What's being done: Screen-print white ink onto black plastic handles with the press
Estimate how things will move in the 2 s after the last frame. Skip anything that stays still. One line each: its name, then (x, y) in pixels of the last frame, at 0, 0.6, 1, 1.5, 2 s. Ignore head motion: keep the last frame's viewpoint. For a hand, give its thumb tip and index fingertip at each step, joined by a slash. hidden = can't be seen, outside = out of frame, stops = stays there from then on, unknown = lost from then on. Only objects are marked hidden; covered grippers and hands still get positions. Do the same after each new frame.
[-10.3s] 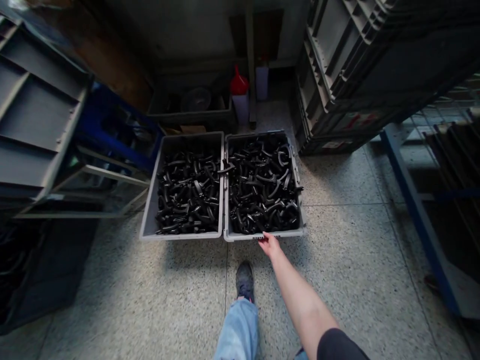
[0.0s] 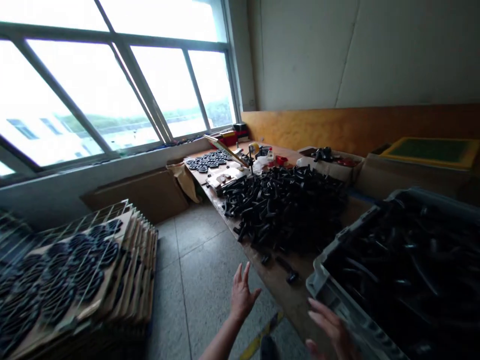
pile of black plastic handles: (285, 208) (276, 192) (273, 191) (273, 199) (275, 198)
left hand: (256, 286)/(249, 263) (263, 215)/(268, 201) (279, 178)/(288, 171) (274, 172)/(280, 166) (237, 233)/(245, 223)

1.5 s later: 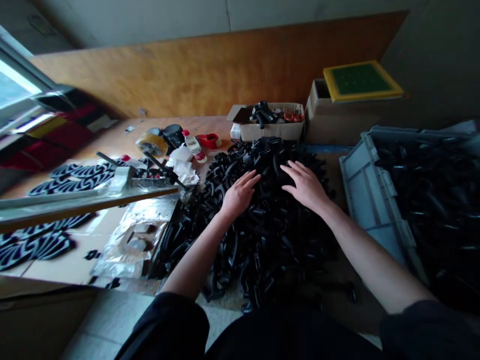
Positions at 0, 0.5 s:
left hand: (253, 192)/(258, 177) (262, 318)/(257, 291)
right hand: (283, 187)/(282, 167) (309, 312)/(298, 299)

